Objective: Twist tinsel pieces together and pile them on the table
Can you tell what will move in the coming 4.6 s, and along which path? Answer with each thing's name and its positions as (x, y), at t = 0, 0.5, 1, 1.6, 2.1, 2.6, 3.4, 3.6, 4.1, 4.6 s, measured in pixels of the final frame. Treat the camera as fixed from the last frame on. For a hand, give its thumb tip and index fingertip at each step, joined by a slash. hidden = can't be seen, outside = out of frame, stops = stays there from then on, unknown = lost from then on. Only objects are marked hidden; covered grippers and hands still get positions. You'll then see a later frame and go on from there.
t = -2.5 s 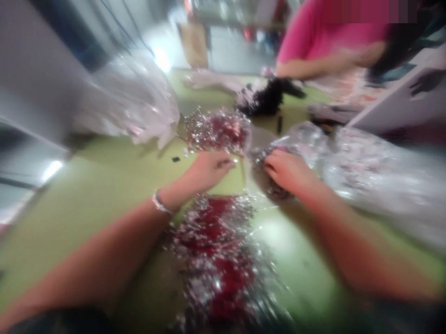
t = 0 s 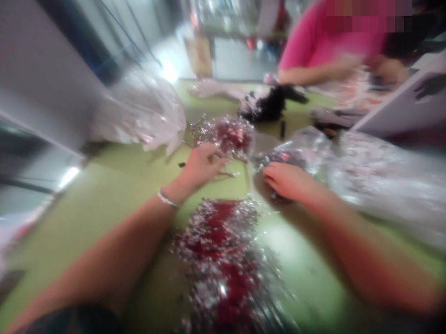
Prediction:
thin red strand with silver tips: hidden (216, 150) (237, 168) (241, 179) (240, 179) hidden hidden hidden hidden hidden
thin red strand with silver tips: hidden hidden hidden hidden hidden hidden hidden hidden (226, 158) (239, 172)
left hand: (227, 159)/(223, 161) (222, 148)/(222, 155) (243, 172)/(246, 176) (244, 178)/(239, 184) (243, 179)/(237, 189) (226, 160)/(222, 169) (227, 173)/(228, 169) (227, 177)/(224, 179) (226, 153)/(227, 160) (241, 173)/(237, 181)
right hand: (268, 177)/(269, 181) (261, 171)/(260, 175) (254, 170)/(250, 171) (250, 179)/(256, 191) (247, 181)/(250, 188) (267, 162)/(269, 172) (262, 167)/(258, 168) (260, 170)/(255, 170) (252, 176)/(249, 175) (253, 176)/(250, 180)

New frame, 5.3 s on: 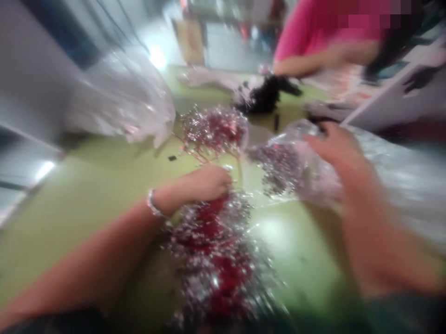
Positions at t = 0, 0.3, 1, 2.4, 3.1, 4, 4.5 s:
clear plastic bag of small silver pieces: (290, 161) (292, 159) (298, 154) (292, 146) stops
thin red strand with silver tips: hidden hidden hidden hidden (224, 164) (234, 171) (234, 168)
left hand: (230, 186)/(219, 193) (234, 187)/(220, 193) (234, 187)/(220, 192) (223, 152)/(223, 162) (229, 159)/(229, 167) (233, 175)/(227, 178) (234, 170)/(231, 176)

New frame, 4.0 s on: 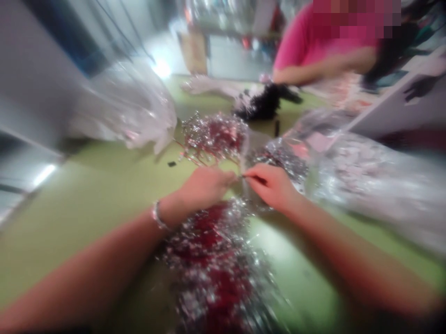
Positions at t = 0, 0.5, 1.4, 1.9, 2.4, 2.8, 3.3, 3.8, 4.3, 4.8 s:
thin red strand with silver tips: (233, 177) (234, 175) (232, 184) (214, 198) hidden hidden hidden hidden hidden hidden
thin red strand with silver tips: hidden hidden hidden hidden (220, 159) (220, 163) (230, 166) (236, 164) (237, 167) (238, 171)
left hand: (233, 181)/(226, 185) (234, 176)/(231, 182) (236, 188)/(228, 187) (225, 174)/(219, 172) (222, 164)/(219, 166) (222, 165)/(221, 167) (235, 168)/(233, 174) (237, 164)/(242, 162) (235, 168)/(240, 173) (242, 174)/(245, 176)
right hand: (248, 177)/(240, 180) (248, 176)/(244, 181) (245, 184)/(247, 195) (259, 169)/(255, 170) (257, 165)/(255, 167) (254, 164)/(251, 170) (254, 171)/(248, 169) (247, 173)/(244, 180) (253, 166)/(250, 165) (251, 167)/(250, 170)

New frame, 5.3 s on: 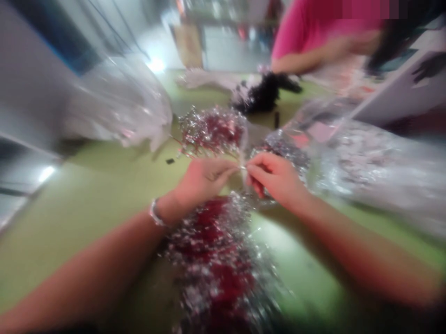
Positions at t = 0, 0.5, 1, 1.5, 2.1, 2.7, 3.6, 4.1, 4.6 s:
thin red strand with silver tips: (236, 168) (225, 173) (219, 188) (219, 188) hidden hidden hidden hidden hidden
thin red strand with silver tips: hidden hidden hidden (221, 152) (235, 168) (228, 183) hidden hidden hidden
thin red strand with silver tips: hidden hidden hidden hidden hidden hidden (229, 159) (236, 169) (236, 171)
left hand: (234, 171)/(239, 171) (226, 158)/(225, 158) (226, 169)/(220, 171) (223, 153)/(225, 158) (236, 170)/(236, 179) (226, 164)/(227, 163) (232, 163)/(234, 169) (239, 171)/(239, 179) (234, 177)/(234, 178)
right hand: (246, 169)/(248, 174) (242, 174)/(243, 181) (265, 167)/(262, 170) (258, 162)/(255, 164) (247, 168)/(246, 173) (242, 177)/(248, 189) (253, 162)/(253, 165) (249, 167)/(248, 170) (245, 173)/(251, 181)

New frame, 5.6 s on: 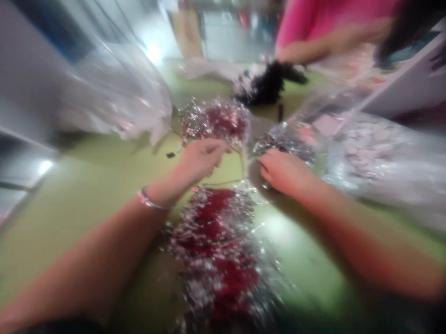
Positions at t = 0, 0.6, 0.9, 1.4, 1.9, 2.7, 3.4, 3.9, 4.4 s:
thin red strand with silver tips: (226, 148) (240, 164) (240, 165) (239, 169) hidden hidden hidden hidden hidden
thin red strand with silver tips: hidden hidden hidden hidden (226, 164) (239, 166) (234, 180) (223, 181) (223, 181)
left hand: (228, 148)/(230, 155) (242, 168)/(242, 178) (242, 168)/(239, 180) (230, 176)/(229, 180) (228, 167)/(224, 172) (243, 169)/(232, 182) (197, 147)/(205, 147) (206, 139)/(210, 143) (202, 155)/(206, 158)
right hand: (265, 168)/(266, 174) (249, 160)/(254, 169) (249, 161)/(255, 170) (246, 164)/(252, 178) (267, 165)/(269, 167) (249, 165)/(249, 172) (253, 167)/(257, 187) (267, 158)/(270, 161) (268, 158)/(268, 161)

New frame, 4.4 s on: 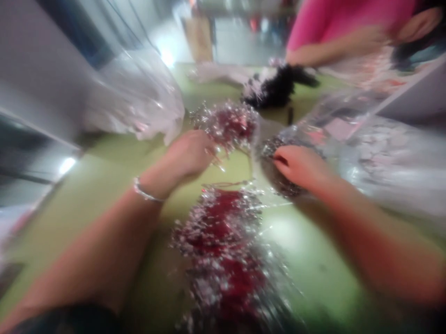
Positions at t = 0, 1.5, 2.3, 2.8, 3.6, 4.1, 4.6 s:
thin red strand with silver tips: hidden (234, 147) (247, 169) (249, 175) (222, 177) hidden hidden
thin red strand with silver tips: hidden hidden hidden hidden (220, 144) (245, 165) (245, 174)
left hand: (211, 156)/(215, 160) (235, 152)/(241, 151) (245, 170)/(246, 174) (244, 179)/(243, 180) (223, 145)/(226, 151) (249, 165)/(245, 176) (246, 176)/(243, 181)
right hand: (277, 161)/(276, 164) (267, 163)/(264, 166) (260, 172)/(263, 179) (257, 176)/(266, 182) (270, 160)/(268, 167) (261, 163)/(259, 167) (255, 174)/(262, 186)

